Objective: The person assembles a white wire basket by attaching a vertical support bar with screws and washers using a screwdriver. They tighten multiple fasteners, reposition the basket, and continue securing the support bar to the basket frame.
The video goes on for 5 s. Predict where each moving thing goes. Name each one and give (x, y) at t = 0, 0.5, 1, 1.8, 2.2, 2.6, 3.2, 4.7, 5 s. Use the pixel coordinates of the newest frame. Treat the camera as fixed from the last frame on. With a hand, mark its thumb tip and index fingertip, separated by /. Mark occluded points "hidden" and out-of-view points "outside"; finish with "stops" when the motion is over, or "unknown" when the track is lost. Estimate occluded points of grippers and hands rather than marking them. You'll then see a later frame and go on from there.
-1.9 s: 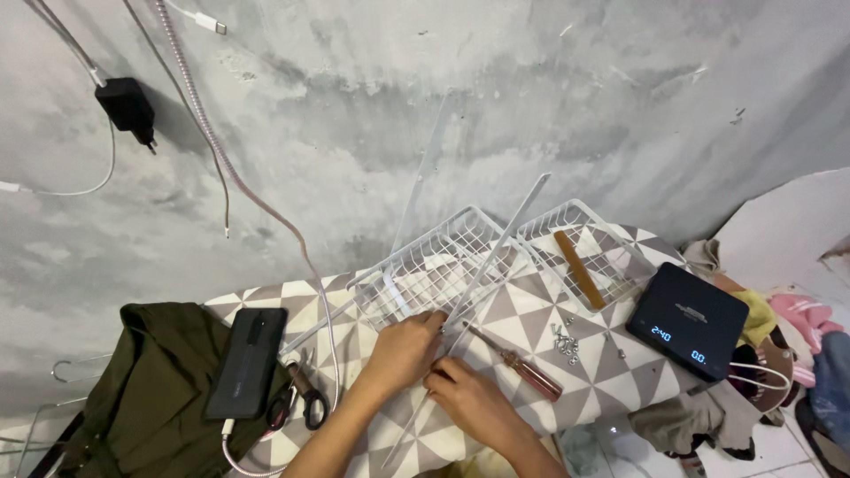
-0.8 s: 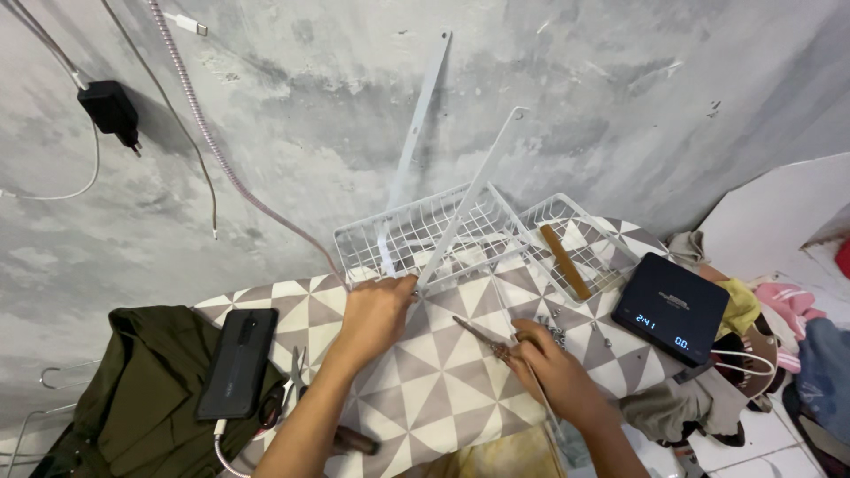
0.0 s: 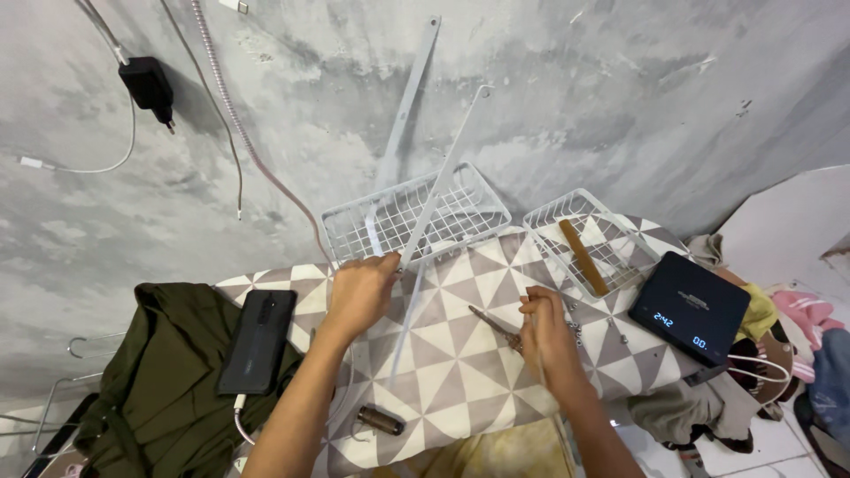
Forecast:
white wire basket with side bars: (416, 219) (434, 234) (439, 248) (433, 248) (433, 244) (429, 244) (436, 244) stops
white metal support bar: (444, 175) (453, 199) (474, 213) (488, 218) (491, 211) (480, 214) (486, 213) (500, 216) (502, 217)
white rectangular metal frame: (471, 339) (504, 353) stops
red-handled screwdriver: (511, 339) (511, 339) (511, 339) (511, 339) (511, 339) (511, 339) (513, 342) (491, 355) (493, 355)
small brown lighter: (381, 421) (381, 421) (381, 421) (306, 337) (325, 339) stops
left hand: (395, 277)/(395, 264) (410, 292)/(412, 279) (417, 300)/(417, 289) (410, 308)/(418, 292) (415, 308)/(417, 287) (414, 303)/(415, 287) (418, 302)/(426, 287) (431, 308)/(436, 297) (431, 310)/(437, 299)
right hand: (527, 318)/(528, 308) (557, 359)/(552, 346) (458, 424)/(436, 401) (324, 354)/(311, 345) (340, 381)/(331, 364) (426, 438)/(414, 422) (515, 384)/(516, 362) (500, 370)/(501, 355) (511, 367)/(504, 358)

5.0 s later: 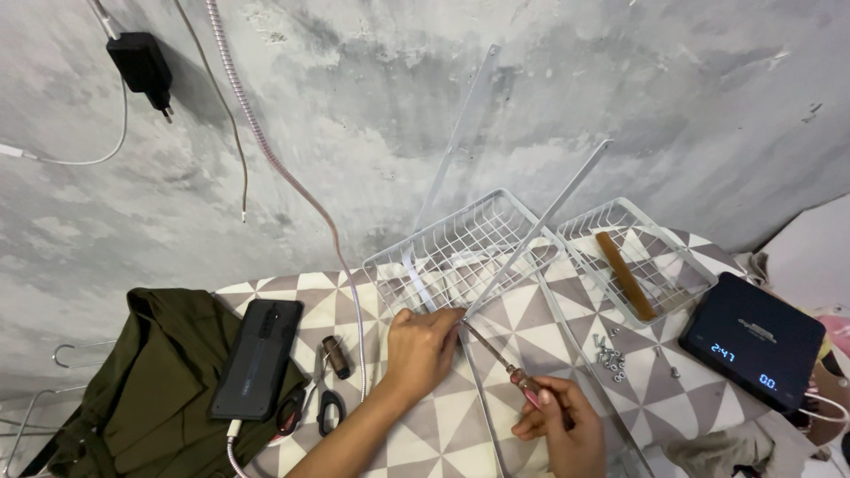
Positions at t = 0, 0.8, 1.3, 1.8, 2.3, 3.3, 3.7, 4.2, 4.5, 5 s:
white metal support bar: (538, 227) (539, 231) (541, 230) (541, 231) (545, 232) (546, 230) (551, 234) stops
right hand: (541, 395)/(532, 384) (552, 404)/(538, 385) (530, 416)/(532, 397) (529, 408)/(536, 395) (544, 405)/(542, 394) (556, 396)/(545, 385) (549, 406)/(552, 386) (547, 409)/(550, 392) (560, 396)/(551, 384) (570, 394)/(560, 377)

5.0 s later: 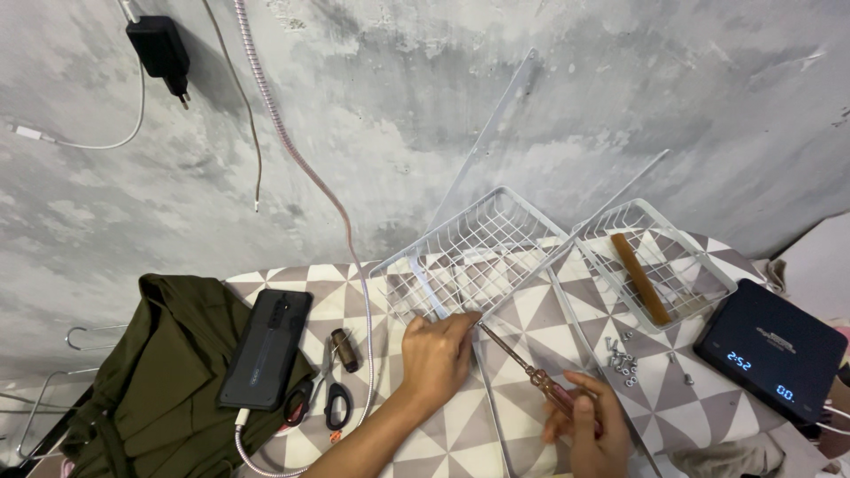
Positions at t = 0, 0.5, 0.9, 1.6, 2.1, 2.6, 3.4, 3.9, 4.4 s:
right hand: (581, 397)/(570, 379) (568, 401)/(565, 382) (557, 406)/(556, 392) (558, 406)/(560, 388) (554, 407)/(555, 395) (561, 402)/(555, 390) (550, 410)/(552, 395) (550, 408)/(547, 392) (561, 402)/(548, 389)

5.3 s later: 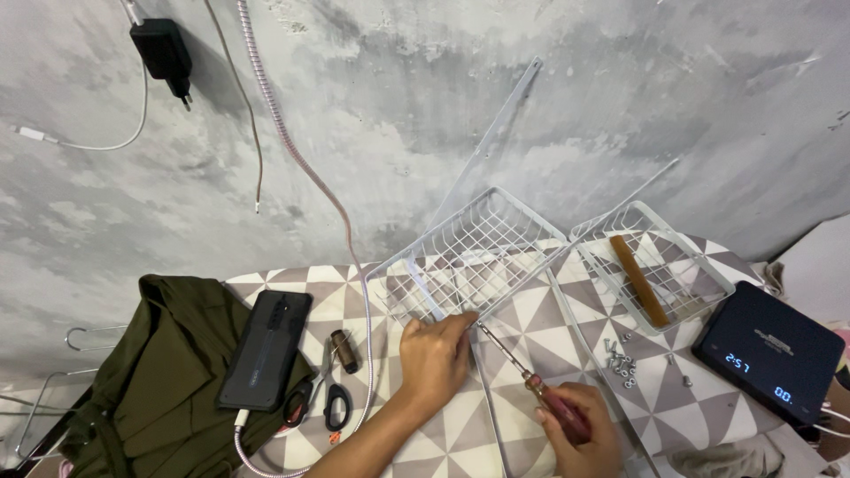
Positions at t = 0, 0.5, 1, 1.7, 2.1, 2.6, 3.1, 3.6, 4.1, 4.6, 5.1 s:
right hand: (542, 414)/(555, 392) (544, 414)/(548, 400) (554, 410)/(549, 395) (553, 413)/(559, 401) (549, 414)/(555, 403) (567, 406)/(560, 388) (561, 407)/(567, 383) (554, 406)/(558, 390) (548, 415)/(551, 395) (547, 410)/(547, 390) (553, 408)/(556, 387)

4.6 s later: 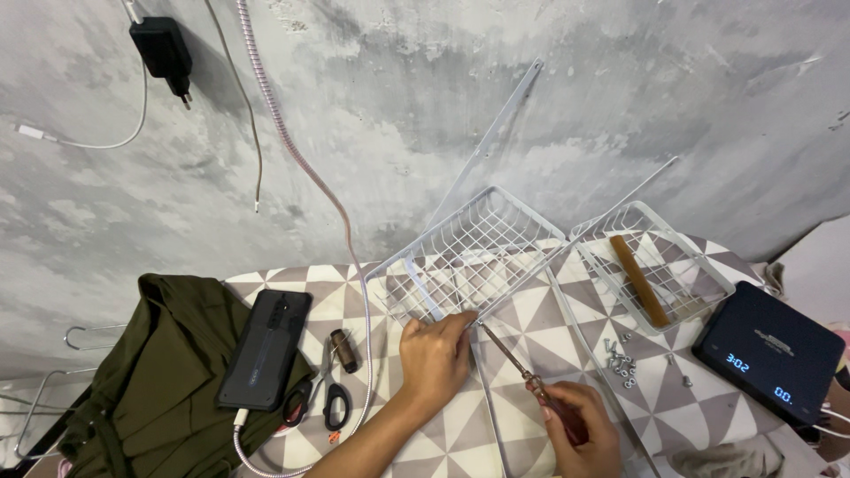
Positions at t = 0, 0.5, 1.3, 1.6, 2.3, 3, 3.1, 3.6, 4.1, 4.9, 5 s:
red-handled screwdriver: (534, 385) (542, 378) (528, 419) stops
right hand: (546, 410)/(546, 390) (552, 408)/(555, 387) (487, 337)/(493, 328) (485, 334)/(492, 330) (484, 335)/(496, 327) (484, 341)/(493, 330) (493, 346)/(501, 332) (622, 367)/(629, 358) (556, 300)/(552, 291) (486, 318)/(472, 317) (483, 321)/(472, 319)

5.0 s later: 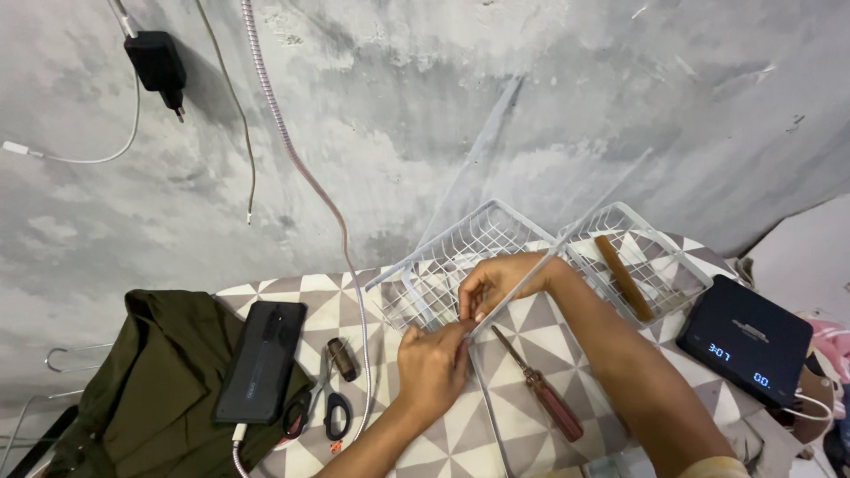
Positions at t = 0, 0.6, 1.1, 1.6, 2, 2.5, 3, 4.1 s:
white wire basket with side bars: (465, 266) (466, 263) (465, 264) (463, 264) (464, 268) (464, 268) (465, 266) (502, 254)
white metal support bar: (560, 242) (566, 247) (569, 248) (558, 247) (566, 250) (562, 251) (556, 240) (649, 266)
right hand: (478, 323)/(466, 322) (478, 325)/(469, 322) (481, 324)/(471, 323) (477, 290)/(476, 291) (592, 316)/(598, 315) (613, 357)/(620, 353) (522, 313)/(518, 282) (594, 283)/(590, 285)

